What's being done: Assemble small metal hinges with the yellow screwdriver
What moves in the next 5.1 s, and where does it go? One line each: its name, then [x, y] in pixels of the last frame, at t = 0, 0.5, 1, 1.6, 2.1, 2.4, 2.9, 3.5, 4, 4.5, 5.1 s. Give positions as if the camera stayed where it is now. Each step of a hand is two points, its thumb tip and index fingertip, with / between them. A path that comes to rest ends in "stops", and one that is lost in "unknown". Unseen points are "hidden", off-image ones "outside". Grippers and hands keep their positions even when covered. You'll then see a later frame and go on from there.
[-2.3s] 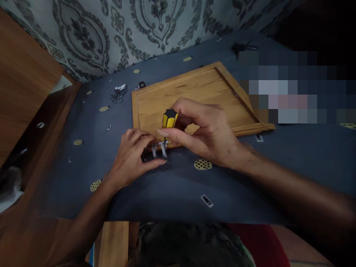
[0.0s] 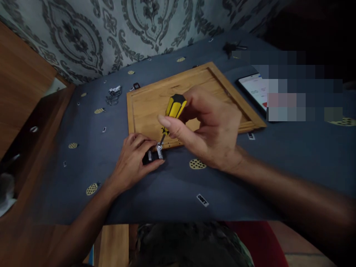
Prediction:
yellow and black screwdriver: [171, 116] [165, 124] [161, 126] [160, 128] [173, 121] [170, 123] [156, 125] [157, 124] [164, 117] [163, 121] [157, 128]
right hand: [157, 118]/[179, 125] [154, 126]/[171, 131] [151, 133]/[145, 123] [142, 137]/[163, 137] [162, 121]/[176, 127] [156, 126]/[171, 131] [144, 131]/[161, 134] [144, 132]/[163, 133] [147, 125]/[165, 128] [150, 128]/[164, 131] [147, 138]/[165, 139]

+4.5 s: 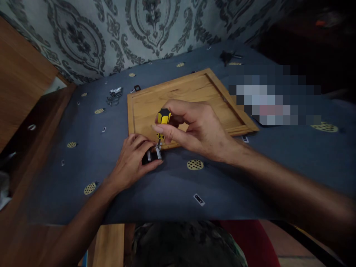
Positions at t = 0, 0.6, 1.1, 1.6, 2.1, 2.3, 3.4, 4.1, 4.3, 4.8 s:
yellow and black screwdriver: [163, 122] [158, 128] [158, 127] [166, 118] [165, 120] [165, 120] [157, 127] [176, 111] [167, 119] [165, 121]
right hand: [151, 128]/[164, 132] [148, 138]/[165, 139] [146, 135]/[165, 136] [148, 123]/[173, 127] [151, 123]/[173, 130] [152, 123]/[173, 130] [147, 135]/[161, 139] [159, 112]/[179, 119] [153, 121]/[174, 128] [154, 122]/[173, 130]

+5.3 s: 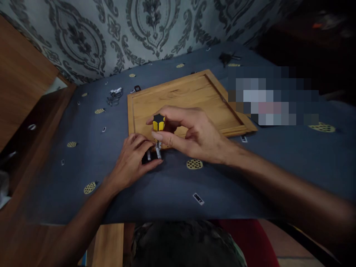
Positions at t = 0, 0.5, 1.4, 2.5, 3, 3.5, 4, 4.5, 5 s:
yellow and black screwdriver: [159, 127] [161, 129] [168, 121] [162, 129] [158, 132] [158, 131] [174, 113] [164, 122] [163, 126]
right hand: [150, 136]/[159, 137] [146, 133]/[166, 136] [154, 122]/[176, 129] [145, 138]/[161, 142] [145, 141]/[163, 143] [145, 137]/[166, 140] [162, 116]/[174, 129] [155, 124]/[168, 133] [152, 132]/[169, 139]

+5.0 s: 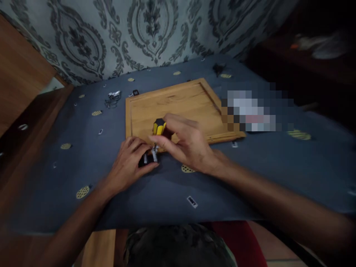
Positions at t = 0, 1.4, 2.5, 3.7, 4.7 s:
right hand: [148, 137]/[164, 143] [144, 142]/[160, 145] [149, 134]/[167, 140] [149, 136]/[152, 136] [146, 143]/[152, 143]

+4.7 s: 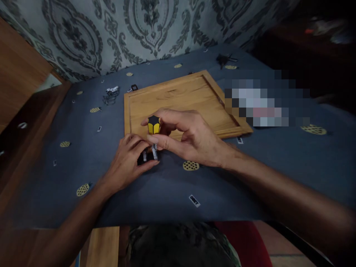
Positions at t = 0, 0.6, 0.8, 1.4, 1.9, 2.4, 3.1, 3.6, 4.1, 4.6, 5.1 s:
yellow and black screwdriver: [154, 129] [153, 131] [156, 133] [161, 122] [158, 124] [155, 127] [150, 128] [165, 114] [160, 122] [160, 123] [155, 125]
right hand: [145, 139]/[152, 140] [143, 140]/[161, 145] [148, 139]/[159, 145] [152, 126]/[158, 131] [149, 129]/[157, 134] [142, 135]/[159, 136] [136, 137]/[154, 138] [148, 125]/[162, 126] [150, 129]/[160, 133] [149, 131]/[159, 132] [142, 136]/[153, 134]

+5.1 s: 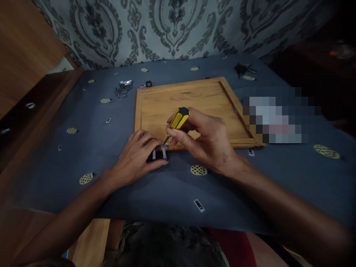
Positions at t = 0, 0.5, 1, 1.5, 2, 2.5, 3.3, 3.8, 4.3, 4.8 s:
yellow and black screwdriver: [176, 124] [174, 124] [203, 105] [185, 119] [181, 122] [197, 107] [210, 160] [207, 157] [216, 150] [193, 121]
left hand: [167, 161]/[163, 148] [167, 160]/[162, 149] [167, 160]/[164, 143] [163, 154]/[158, 140] [168, 160]/[161, 145] [144, 133]/[147, 131] [123, 118]/[125, 125] [129, 122]/[131, 127] [172, 169]/[161, 144] [169, 159]/[162, 146]
right hand: [162, 134]/[170, 133] [163, 134]/[168, 133] [186, 117]/[190, 121] [177, 126]/[183, 132] [173, 128]/[183, 136] [181, 112]/[192, 120] [205, 153]/[205, 155] [209, 150]/[194, 143] [210, 150]/[201, 144] [183, 124]/[179, 120]

